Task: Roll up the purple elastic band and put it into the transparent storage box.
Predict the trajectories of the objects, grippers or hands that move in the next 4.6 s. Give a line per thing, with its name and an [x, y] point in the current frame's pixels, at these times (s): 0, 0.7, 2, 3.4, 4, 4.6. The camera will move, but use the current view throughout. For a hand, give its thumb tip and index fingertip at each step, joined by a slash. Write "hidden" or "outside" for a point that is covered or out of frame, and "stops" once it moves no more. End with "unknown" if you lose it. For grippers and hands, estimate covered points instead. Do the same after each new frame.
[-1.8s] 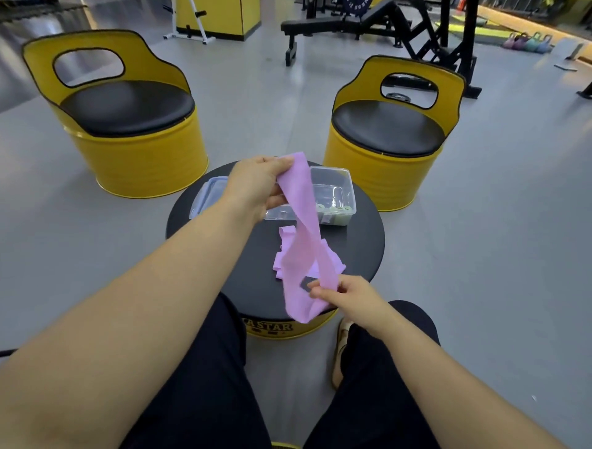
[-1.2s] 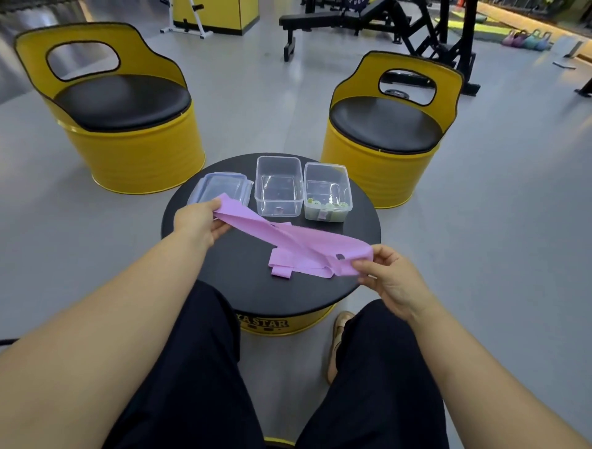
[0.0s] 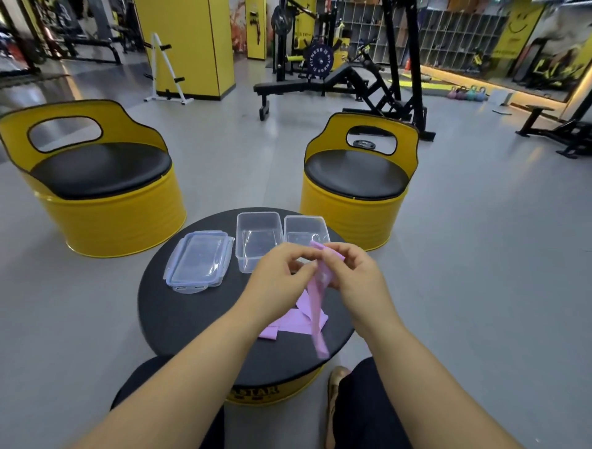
purple elastic band: [316, 289] [303, 281] [299, 250] [306, 287] [288, 296] [294, 281]
left hand: [314, 260]/[333, 256] [300, 210]/[301, 209] [304, 175]/[308, 171] [309, 196]/[320, 191] [307, 211]/[306, 214] [310, 213]/[315, 217]
right hand: [321, 251]/[317, 246] [322, 215]/[316, 213] [317, 175]/[313, 170] [331, 200]/[321, 195] [310, 215]/[307, 211] [311, 215]/[305, 211]

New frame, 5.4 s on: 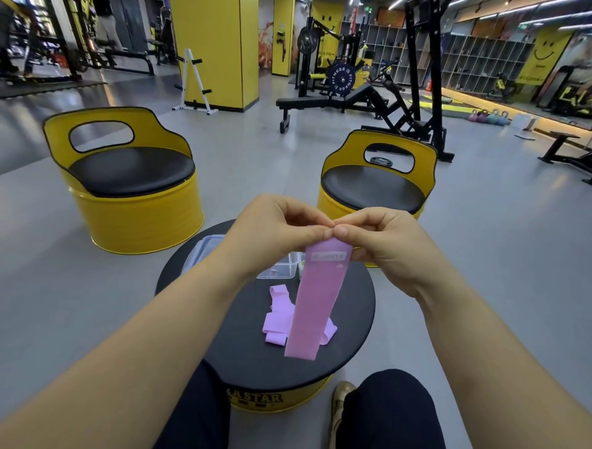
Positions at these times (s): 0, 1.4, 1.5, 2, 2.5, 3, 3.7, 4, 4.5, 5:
purple elastic band: [317, 293] [308, 295] [306, 296] [325, 302] [311, 303] [313, 300] [312, 301] [308, 301] [306, 304] [316, 309]
left hand: [330, 231]/[337, 229] [318, 239]/[322, 236] [320, 239]/[323, 237] [323, 245]/[327, 239] [325, 246]/[325, 245] [323, 248]/[326, 240] [322, 250]/[322, 244] [322, 254]/[324, 244] [323, 256]/[322, 252] [319, 262]/[320, 249]
right hand: [337, 232]/[328, 227] [332, 228]/[324, 221] [324, 232]/[322, 227] [330, 239]/[323, 236] [329, 249]/[324, 240] [330, 240]/[325, 240] [327, 252]/[329, 242] [328, 250]/[323, 245] [327, 261]/[330, 250] [331, 259]/[326, 251]

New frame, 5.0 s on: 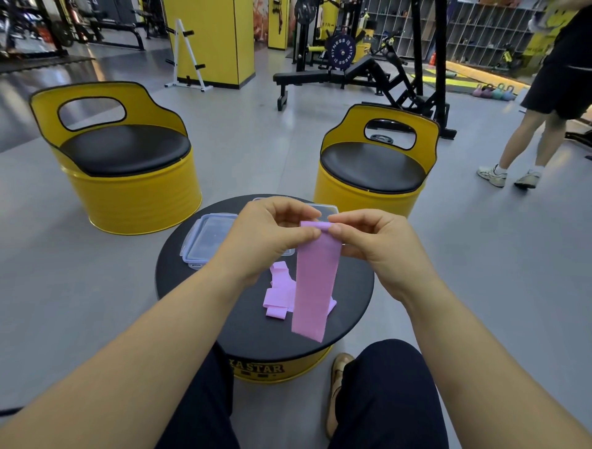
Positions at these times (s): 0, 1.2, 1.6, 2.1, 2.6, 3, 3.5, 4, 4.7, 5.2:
purple elastic band: [315, 277] [296, 282] [303, 296] [295, 282] [299, 274] [298, 277] [295, 275] [300, 281] [307, 274] [323, 271]
left hand: [319, 231]/[320, 217] [318, 245]/[326, 252] [325, 259]/[336, 268] [333, 257]/[328, 268] [335, 246]/[333, 265] [336, 249]/[334, 263] [335, 250]/[335, 258] [338, 251]/[337, 266] [335, 227]/[343, 239] [328, 234]/[329, 229]
right hand: [331, 225]/[325, 219] [321, 271]/[300, 226] [328, 306]/[302, 250] [327, 287]/[311, 242] [330, 275]/[313, 234] [333, 273]/[316, 232] [330, 281]/[317, 230] [335, 287]/[323, 237] [328, 246]/[338, 225] [335, 240]/[334, 227]

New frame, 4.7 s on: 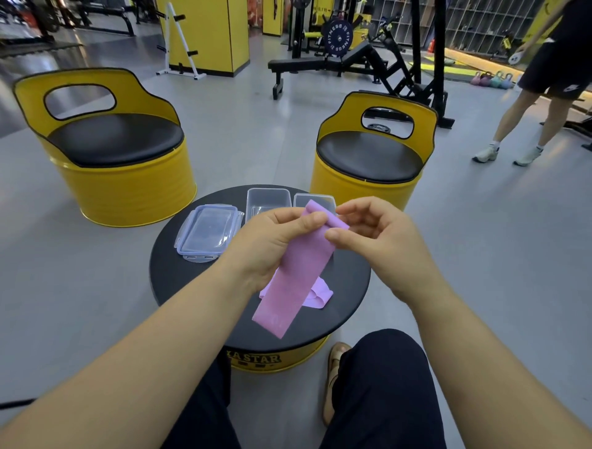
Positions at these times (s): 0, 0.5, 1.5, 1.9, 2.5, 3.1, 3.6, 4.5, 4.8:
purple elastic band: [302, 265] [319, 262] [320, 267] [316, 256] [315, 256] [313, 256] [307, 286] [307, 271] [310, 245]
left hand: [331, 216]/[339, 228] [323, 224]/[324, 218] [322, 229]/[324, 218] [319, 232]/[322, 220] [323, 227]/[322, 224] [325, 233]/[324, 233] [326, 264]/[333, 269] [322, 236]/[327, 242] [318, 223]/[327, 224]
right hand: [323, 236]/[333, 214] [330, 230]/[330, 216] [330, 226]/[325, 219] [330, 236]/[332, 220] [328, 238]/[331, 223] [328, 238]/[329, 226] [324, 295]/[298, 246] [329, 227]/[319, 216] [328, 221]/[322, 229]

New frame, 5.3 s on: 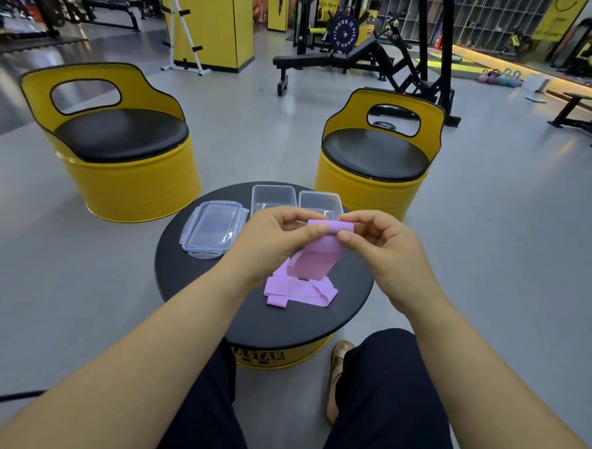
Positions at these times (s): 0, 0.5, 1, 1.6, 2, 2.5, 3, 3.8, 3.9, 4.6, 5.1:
purple elastic band: [321, 247] [329, 249] [324, 248] [325, 255] [324, 254] [324, 251] [325, 251] [317, 272] [318, 270] [328, 254] [323, 262]
left hand: [327, 225]/[329, 219] [323, 236]/[327, 220] [324, 230]/[327, 222] [324, 235]/[325, 229] [321, 239]/[324, 225] [327, 235]/[325, 229] [326, 242]/[324, 228] [331, 259]/[347, 261] [332, 259]/[349, 262] [338, 250]/[349, 251] [337, 251]/[342, 259]
right hand: [338, 234]/[336, 220] [340, 226]/[334, 221] [340, 229]/[333, 216] [335, 235]/[331, 222] [341, 227]/[332, 220] [336, 241]/[332, 225] [333, 239]/[332, 229] [322, 301]/[302, 245] [323, 303]/[306, 245] [329, 285]/[323, 232] [324, 294]/[315, 233]

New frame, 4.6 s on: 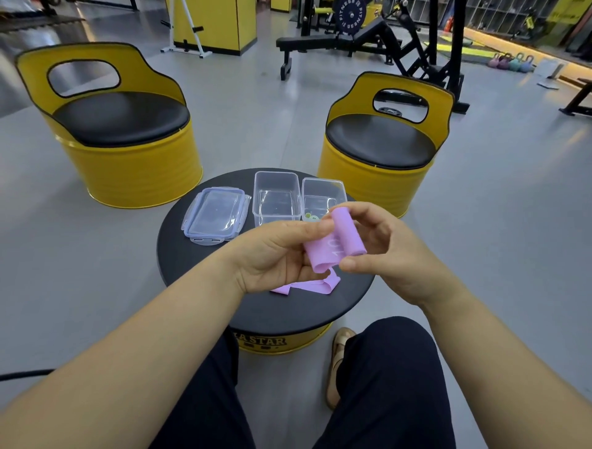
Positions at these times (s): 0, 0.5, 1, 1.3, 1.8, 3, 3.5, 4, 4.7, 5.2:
purple elastic band: [335, 240] [329, 248] [330, 254] [342, 245] [337, 252] [333, 270] [331, 242] [338, 241] [340, 236] [315, 253]
left hand: [346, 235]/[356, 238] [343, 237]/[348, 246] [343, 245]/[349, 259] [336, 244]/[347, 252] [335, 259]/[345, 261] [346, 260]/[350, 265] [337, 233]/[340, 230] [337, 233]/[339, 227] [340, 241]/[340, 231] [314, 261]/[321, 251]
right hand: [335, 272]/[330, 217] [330, 281]/[321, 219] [336, 283]/[323, 224] [349, 268]/[337, 212] [341, 268]/[333, 216] [343, 285]/[325, 236] [343, 226]/[339, 229] [342, 237]/[342, 222] [341, 237]/[339, 226] [315, 259]/[315, 242]

